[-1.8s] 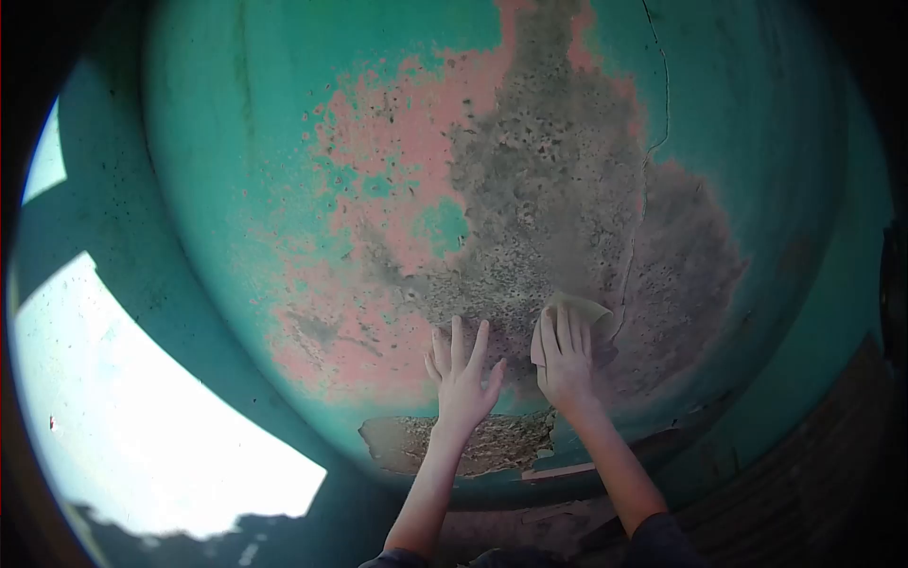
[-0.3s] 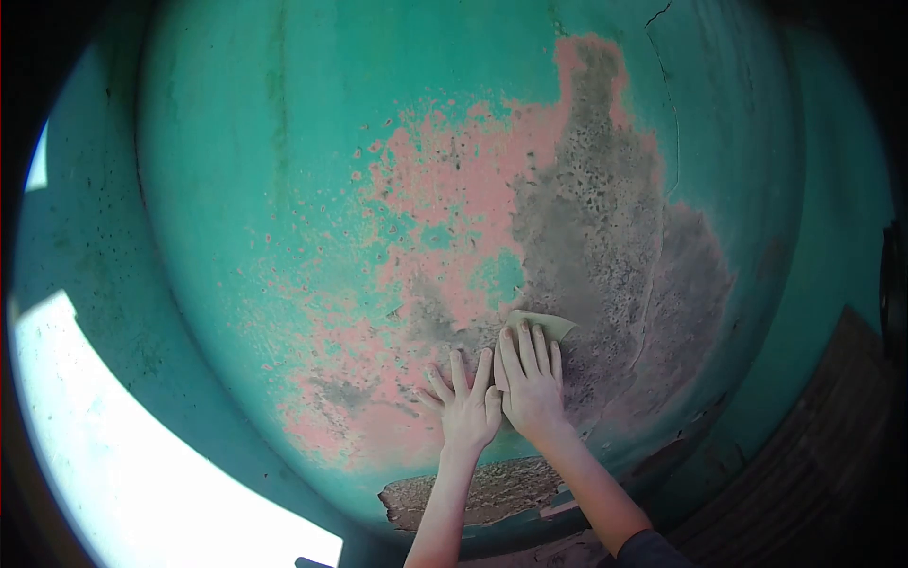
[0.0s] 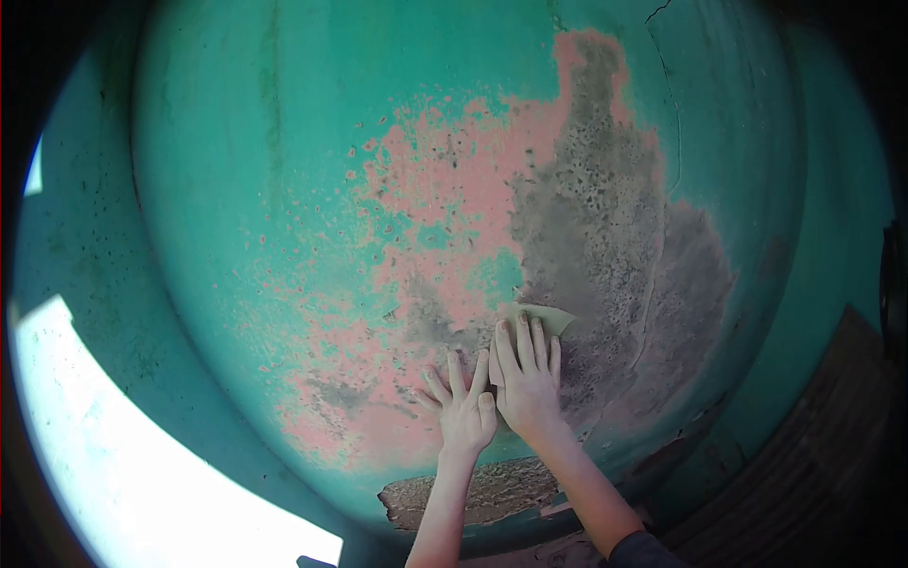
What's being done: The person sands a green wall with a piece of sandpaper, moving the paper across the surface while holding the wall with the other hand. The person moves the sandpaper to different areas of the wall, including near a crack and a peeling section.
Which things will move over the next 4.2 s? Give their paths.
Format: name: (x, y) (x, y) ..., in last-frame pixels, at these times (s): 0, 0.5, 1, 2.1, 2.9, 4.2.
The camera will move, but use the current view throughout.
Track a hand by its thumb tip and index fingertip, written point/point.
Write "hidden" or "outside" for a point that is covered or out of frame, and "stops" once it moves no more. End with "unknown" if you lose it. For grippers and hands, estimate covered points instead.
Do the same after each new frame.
sheet of sandpaper: (528, 341) (531, 335) (535, 323) (589, 304) (597, 218) (593, 201)
left hand: (487, 389)/(478, 357) (484, 391)/(478, 357) (487, 388)/(481, 353) (532, 317)/(501, 277) (510, 319)/(506, 287) (519, 327)/(507, 291)
right hand: (496, 370)/(501, 323) (502, 364)/(505, 318) (515, 359)/(509, 313) (582, 337)/(564, 299) (578, 263)/(573, 207) (570, 247)/(564, 189)

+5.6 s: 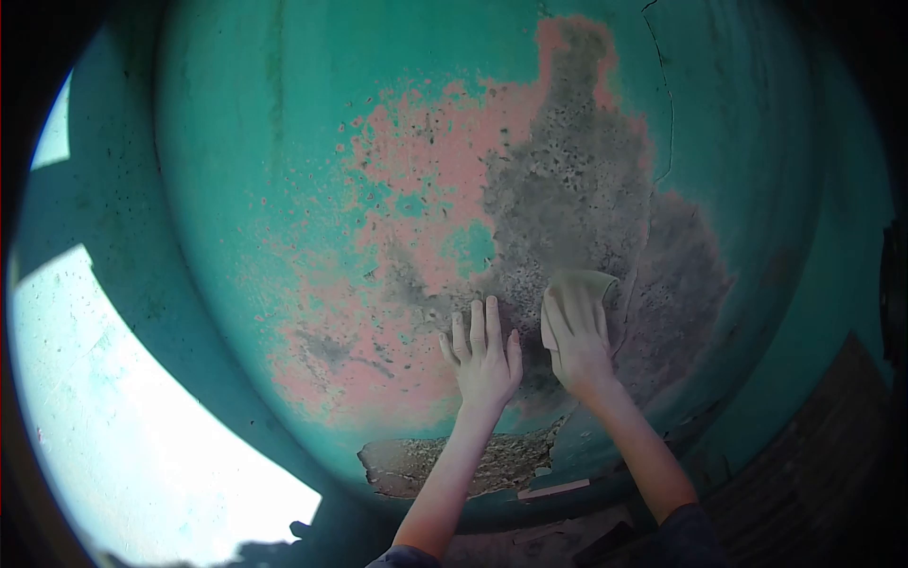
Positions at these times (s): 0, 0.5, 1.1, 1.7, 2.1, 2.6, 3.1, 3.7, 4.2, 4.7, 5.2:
sheet of sandpaper: (576, 305) (556, 306) (589, 267) (491, 349) (460, 334) (461, 323) (543, 333) (528, 390) (544, 374) (571, 322) (602, 337)
left hand: (513, 336)/(491, 303) (534, 371)/(509, 341) (528, 388)/(502, 358) (434, 374)/(408, 344) (412, 376)/(388, 346) (417, 383)/(394, 349) (428, 383)/(396, 349) (497, 385)/(465, 351) (487, 384)/(467, 356) stops
right hand: (555, 337)/(552, 292) (552, 335)/(532, 301) (569, 305)/(577, 255) (480, 374)/(474, 336) (449, 360)/(442, 321) (448, 356)/(444, 311) (515, 357)/(540, 315) (513, 402)/(533, 369) (518, 390)/(525, 360) (536, 352)/(538, 316) (568, 354)/(597, 323)

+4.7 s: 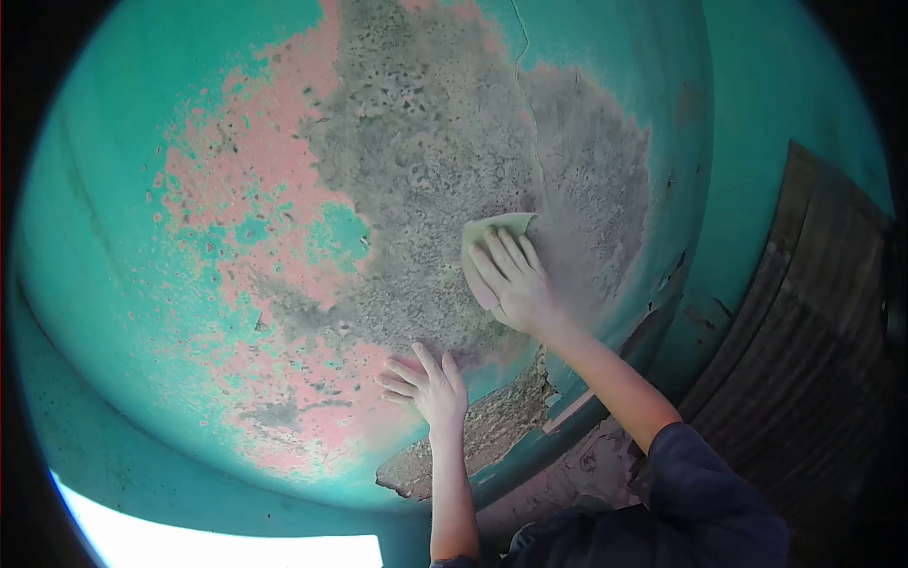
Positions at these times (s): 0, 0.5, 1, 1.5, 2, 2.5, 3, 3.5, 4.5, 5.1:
sheet of sandpaper: (495, 253) (537, 252) (583, 247) (594, 221) (590, 211) (544, 211) (556, 137) (566, 122) (457, 322) (503, 284)
left hand: (446, 357)/(411, 342) (448, 359)/(411, 342) (446, 359)/(406, 344) (469, 345)/(418, 339) (511, 300)/(474, 278) (502, 309)/(469, 289) (497, 322)/(471, 297) (466, 342)/(437, 315) (421, 381)/(384, 361) (436, 367)/(386, 359)
right hand: (475, 302)/(456, 265) (510, 286)/(523, 241) (548, 268)/(569, 232) (565, 249)/(583, 208) (576, 244)/(577, 199) (554, 232)/(546, 179) (544, 175)/(549, 120) (544, 165)/(552, 108) (467, 336)/(450, 288) (484, 326)/(498, 268)

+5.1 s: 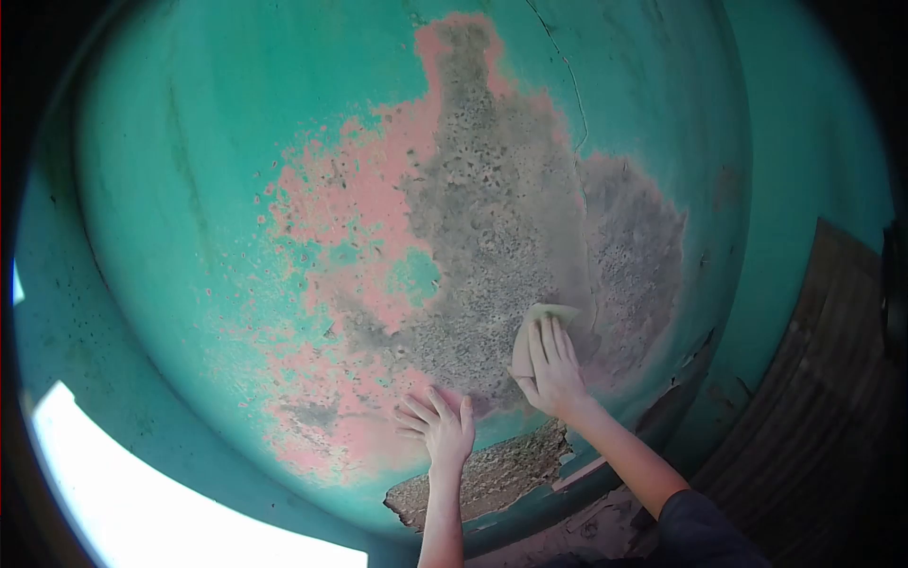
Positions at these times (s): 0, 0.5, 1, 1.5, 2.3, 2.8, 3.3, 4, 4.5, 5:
sheet of sandpaper: (541, 339) (540, 332) (571, 293) (572, 265) (556, 285) (512, 214) (495, 201) (540, 323) (532, 369) (532, 338)
left hand: (469, 403)/(425, 389) (478, 398)/(422, 388) (545, 361)/(490, 342) (549, 365)/(500, 342) (514, 355)/(485, 326) (510, 362)/(482, 335) (507, 375)/(486, 346) (485, 422)/(461, 394) (492, 430)/(463, 400) (492, 430)/(469, 400)
right hand: (519, 373)/(538, 325) (526, 375)/(529, 322) (566, 325)/(572, 267) (573, 315)/(561, 262) (558, 324)/(541, 280) (517, 258)/(499, 204) (490, 250)/(477, 194) (522, 356)/(528, 313) (524, 394)/(526, 357) (510, 371)/(506, 335)

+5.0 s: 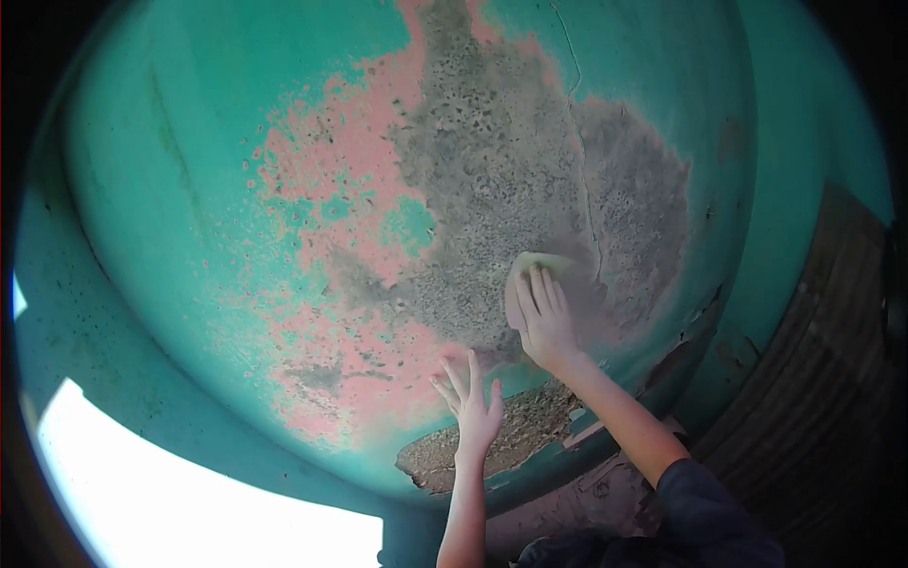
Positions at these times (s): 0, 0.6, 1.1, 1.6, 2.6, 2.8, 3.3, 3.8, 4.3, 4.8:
sheet of sandpaper: (535, 287) (407, 313) (401, 304) (419, 324) (441, 352) (387, 347) (451, 343) (457, 335) (372, 375) (297, 370)
left hand: (498, 384)/(473, 354) (458, 361)/(419, 309) (435, 331)/(399, 289) (447, 323)/(398, 304) (479, 341)/(433, 339) (426, 329)/(377, 339) (476, 337)/(430, 327) (485, 340)/(448, 312) (414, 359)/(371, 356) (331, 354)/(292, 352)
right hand: (514, 322)/(508, 284) (433, 338)/(405, 312) (474, 281)/(449, 256) (482, 279)/(461, 261) unknown

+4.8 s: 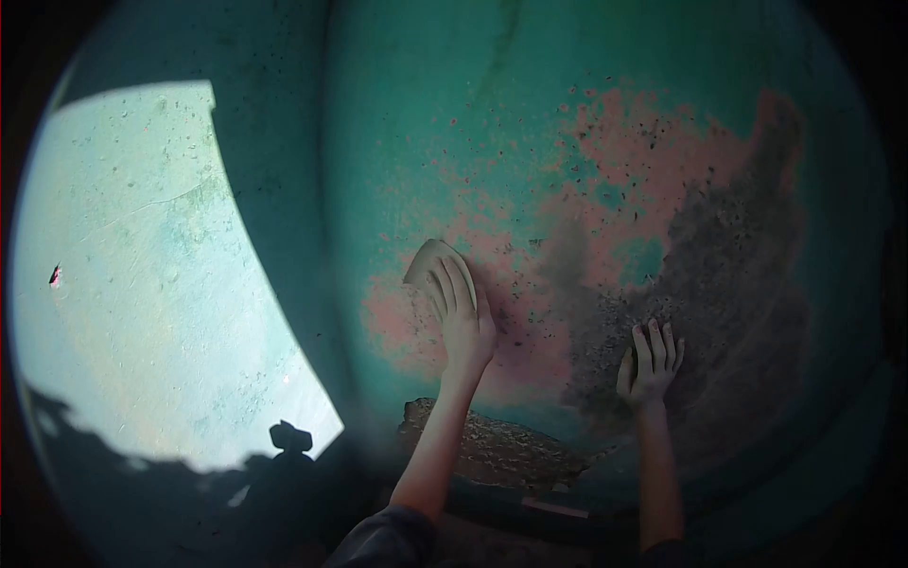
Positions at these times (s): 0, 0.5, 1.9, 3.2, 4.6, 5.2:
sheet of sandpaper: (441, 275) (492, 282) (697, 391) (737, 410) (735, 413) (799, 379)
left hand: (483, 290)/(451, 259) (524, 310)/(504, 266) (608, 379)/(616, 331) (690, 412)/(704, 368) unknown
right hand: (632, 352)/(637, 328) (591, 391)/(598, 364) (670, 397)/(699, 377) (708, 421)/(737, 397) (715, 426)/(739, 398) (774, 391)/(801, 369)

